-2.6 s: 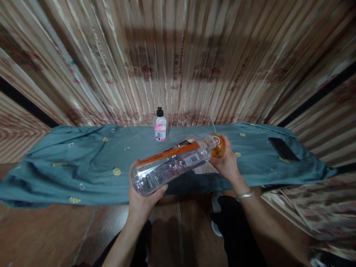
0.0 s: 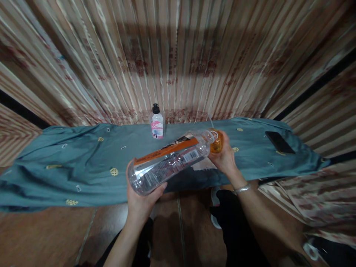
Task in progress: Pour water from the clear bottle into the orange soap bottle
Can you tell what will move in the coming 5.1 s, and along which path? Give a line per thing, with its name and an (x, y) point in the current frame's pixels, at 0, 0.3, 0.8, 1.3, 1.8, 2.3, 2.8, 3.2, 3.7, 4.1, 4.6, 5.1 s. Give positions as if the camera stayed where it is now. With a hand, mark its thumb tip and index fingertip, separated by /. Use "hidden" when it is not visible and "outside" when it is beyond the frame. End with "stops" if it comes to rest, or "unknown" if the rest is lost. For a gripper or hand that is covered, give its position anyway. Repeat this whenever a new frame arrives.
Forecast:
left hand: (166, 179)/(138, 161) (166, 180)/(136, 160) (166, 180)/(136, 159) (166, 180)/(136, 159) (165, 180)/(136, 160) (166, 179)/(136, 160) (163, 180)/(136, 161) (164, 178)/(136, 159) (165, 177)/(135, 157) stops

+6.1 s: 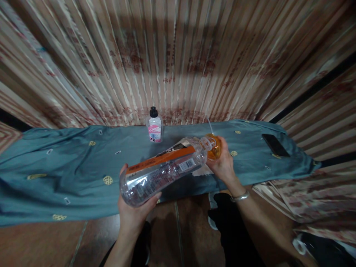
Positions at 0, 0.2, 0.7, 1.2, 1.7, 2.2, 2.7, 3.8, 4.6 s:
left hand: (161, 188)/(129, 166) (161, 187)/(127, 165) (160, 187)/(126, 166) (161, 188)/(124, 166) (160, 188)/(123, 166) (160, 186)/(132, 170) (160, 187)/(134, 171) (163, 187)/(137, 170) (162, 187)/(137, 170)

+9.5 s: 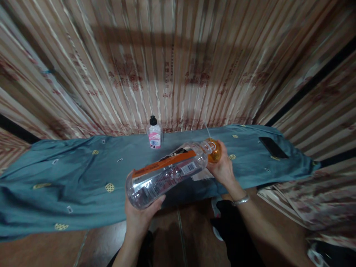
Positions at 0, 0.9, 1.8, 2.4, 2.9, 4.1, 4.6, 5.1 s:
left hand: (164, 191)/(134, 171) (164, 191)/(135, 172) (163, 191)/(133, 172) (163, 192)/(133, 173) (162, 192)/(136, 174) (163, 194)/(136, 175) (164, 194)/(142, 179) (164, 193)/(139, 175)

